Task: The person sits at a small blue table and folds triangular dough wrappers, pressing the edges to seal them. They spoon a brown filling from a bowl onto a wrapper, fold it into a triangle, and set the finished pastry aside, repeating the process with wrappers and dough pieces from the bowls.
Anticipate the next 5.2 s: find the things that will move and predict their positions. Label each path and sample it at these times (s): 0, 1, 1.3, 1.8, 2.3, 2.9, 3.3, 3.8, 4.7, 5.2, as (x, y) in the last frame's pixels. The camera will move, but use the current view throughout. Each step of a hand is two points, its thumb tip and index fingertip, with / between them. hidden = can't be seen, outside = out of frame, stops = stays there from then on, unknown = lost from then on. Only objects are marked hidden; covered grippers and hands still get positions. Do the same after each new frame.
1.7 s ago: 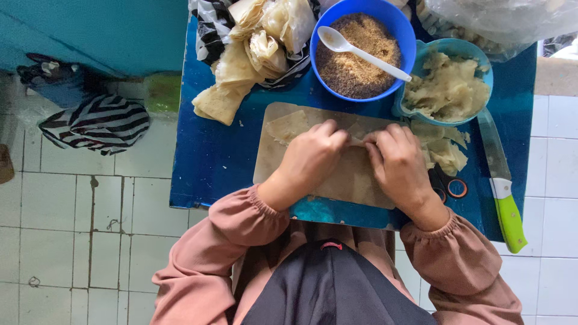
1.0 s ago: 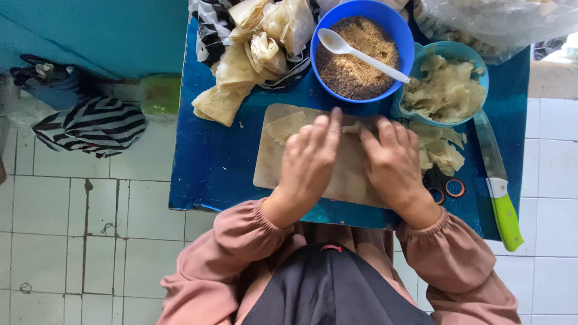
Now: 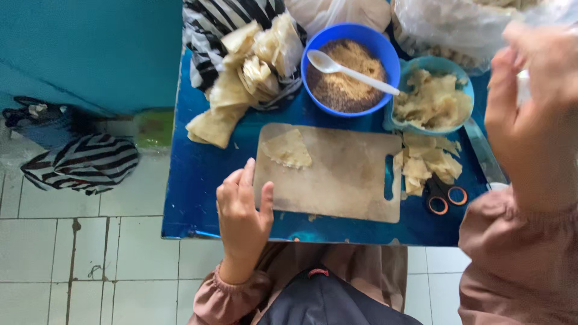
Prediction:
crumpled bunch of wrapper scraps: (430, 164) (430, 187) (459, 176) (443, 164) (487, 166) (393, 200) (390, 176) (444, 157) (503, 135) (503, 135)
triangular dough wrapper: hidden hidden hidden hidden hidden hidden hidden (381, 176) (385, 178) (373, 139)
left hand: (270, 184)/(249, 161) (284, 208)/(277, 194) (309, 201)/(308, 185) (309, 187)/(309, 169) (311, 192)/(313, 174) (369, 204)/(373, 174) (384, 199)/(385, 174) (365, 178)/(369, 171) (377, 179)/(369, 155) (354, 163)/(367, 143)
right hand: (495, 94)/(496, 89) (439, 179)/(439, 176) (471, 163)/(472, 148) (462, 172)/(465, 165) (520, 156)/(518, 145) (412, 214)/(408, 206) (405, 185)/(404, 168) (465, 159)/(469, 145) (467, 168)/(471, 138) (404, 157)/(395, 146)

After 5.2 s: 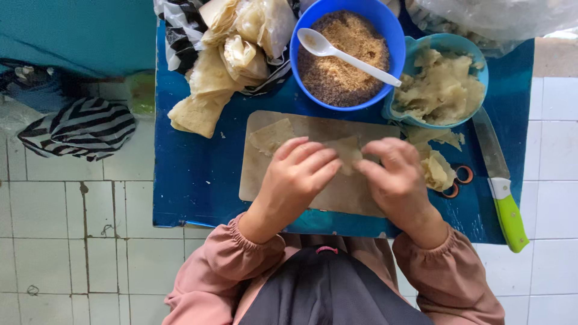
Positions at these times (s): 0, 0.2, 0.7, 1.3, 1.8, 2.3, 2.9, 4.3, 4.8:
crumpled bunch of wrapper scraps: (436, 169) (436, 169) (430, 177) (449, 203) (426, 192) (422, 193) (424, 191) (431, 164) (431, 164)
small torn wrapper piece: hidden hidden hidden hidden hidden hidden (369, 180) (383, 189) (383, 193)
left hand: (325, 177)/(336, 162) (317, 187)/(329, 168) (351, 195)/(366, 174) (393, 211)/(401, 199) (385, 195)/(393, 183) (384, 193)/(386, 186) (358, 169)/(366, 167) (357, 173)/(371, 173) (379, 198)/(383, 185)
right hand: (367, 170)/(359, 162) (386, 180)/(372, 166) (457, 180)/(455, 174) (475, 192)/(490, 183) (430, 197)/(442, 194) (446, 183)/(450, 179) (455, 173)/(456, 167) (427, 202)/(421, 197) (388, 201)/(395, 184)

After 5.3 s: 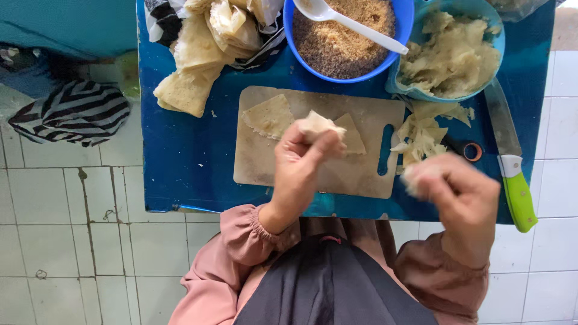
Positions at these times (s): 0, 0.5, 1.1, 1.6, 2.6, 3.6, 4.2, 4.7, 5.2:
white plastic spoon: (349, 23) (349, 23) (349, 23) (349, 23) (349, 23) (349, 23) (346, 9) outside outside
small torn wrapper piece: (321, 127) (341, 143) (324, 140) (343, 149) hidden hidden hidden hidden hidden
left hand: (330, 137)/(332, 132) (341, 143)/(361, 142) (329, 147)/(321, 139) (317, 178)/(331, 155) (330, 146)/(329, 126) (318, 157)/(326, 143) (324, 142)/(316, 130) (327, 130)/(313, 116) (323, 129)/(316, 123)
right hand: (413, 176)/(411, 174) (395, 159)/(399, 160) (431, 151)/(438, 131) (410, 158)/(413, 150) (408, 98)/(409, 84) (376, 152)/(342, 121) (398, 41)/(417, 21) (444, 1)/outside outside

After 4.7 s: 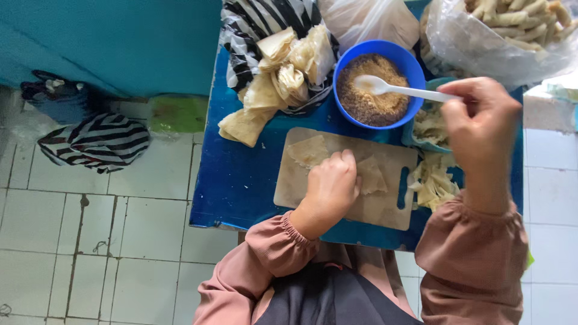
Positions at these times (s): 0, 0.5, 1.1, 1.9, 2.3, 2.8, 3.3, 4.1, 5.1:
white plastic spoon: (405, 90) (393, 76) (453, 98) (400, 203) (418, 105) (387, 85) stops
left hand: (357, 177)/(347, 165) (357, 175)/(352, 170) (355, 179)/(346, 176) (357, 186)/(353, 180) (361, 185)/(356, 184) (359, 182)/(358, 178) (360, 183)/(359, 178) (359, 187)/(362, 180) (353, 178)/(357, 172)
right hand: (450, 99)/(443, 93) (409, 62)/(398, 66) (480, 89)/(465, 92) (418, 209)/(410, 206) (448, 111)/(439, 103) (377, 187)/(386, 185) (376, 184)/(380, 177) (378, 186)/(384, 186) (378, 186)/(382, 177)

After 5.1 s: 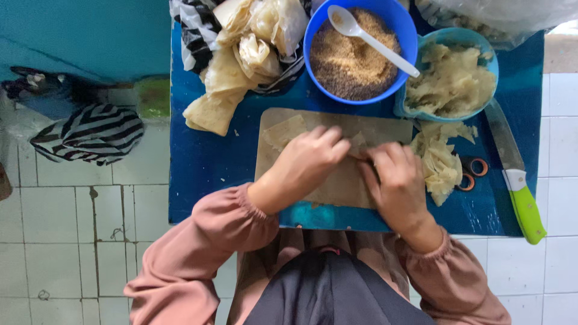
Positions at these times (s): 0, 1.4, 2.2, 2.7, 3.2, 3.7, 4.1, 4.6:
crumpled bunch of wrapper scraps: (440, 168) hidden (446, 179) (483, 203) (472, 202) (461, 201) (453, 200) (453, 200)
triangular dough wrapper: (358, 151) (395, 106) hidden hidden hidden hidden hidden hidden
triangular dough wrapper: hidden hidden hidden hidden (406, 187) (392, 181) (368, 193) (375, 185)
left hand: (334, 159)/(337, 152) (308, 177)/(321, 147) (358, 197)/(370, 181) (456, 209)/(466, 172) (394, 188)/(398, 179) (372, 190)/(375, 173) (361, 178)/(361, 152) (362, 190)/(362, 181)
right hand: (361, 165)/(365, 155) (409, 127)/(418, 117) (441, 173)/(445, 169) (489, 179)/(484, 174) (421, 194)/(421, 179) (411, 179)/(405, 171) (379, 194)/(378, 185) (386, 198)/(379, 197)

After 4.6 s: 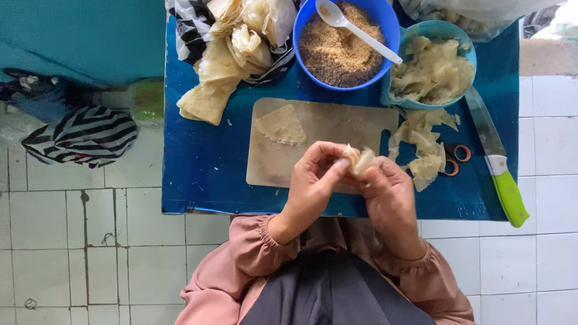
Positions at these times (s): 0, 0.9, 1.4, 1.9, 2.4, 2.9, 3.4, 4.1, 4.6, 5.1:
crumpled bunch of wrapper scraps: (427, 162) (427, 162) (443, 162) (454, 147) (448, 160) stops
triangular dough wrapper: (359, 161) (344, 142) stops
triangular dough wrapper: hidden hidden hidden hidden (418, 144) (417, 154) (417, 160) (312, 164) (284, 148) (274, 153)
left hand: (346, 162)/(346, 154) (321, 148)/(328, 132) (379, 160)/(385, 146) (387, 156)/(392, 134) (410, 158)/(416, 126) (410, 154)/(409, 150) (407, 154)/(403, 155) (305, 171)/(311, 170) (278, 154)/(273, 137) (351, 171)/(364, 164)
right hand: (370, 169)/(363, 169) (354, 147)/(367, 130) (435, 172)/(442, 169) (441, 157)/(449, 152) (433, 136)/(433, 138) (421, 159)/(427, 144) (431, 171)/(437, 153) (332, 202)/(330, 181) (406, 174)/(407, 165) (406, 166)/(405, 158)

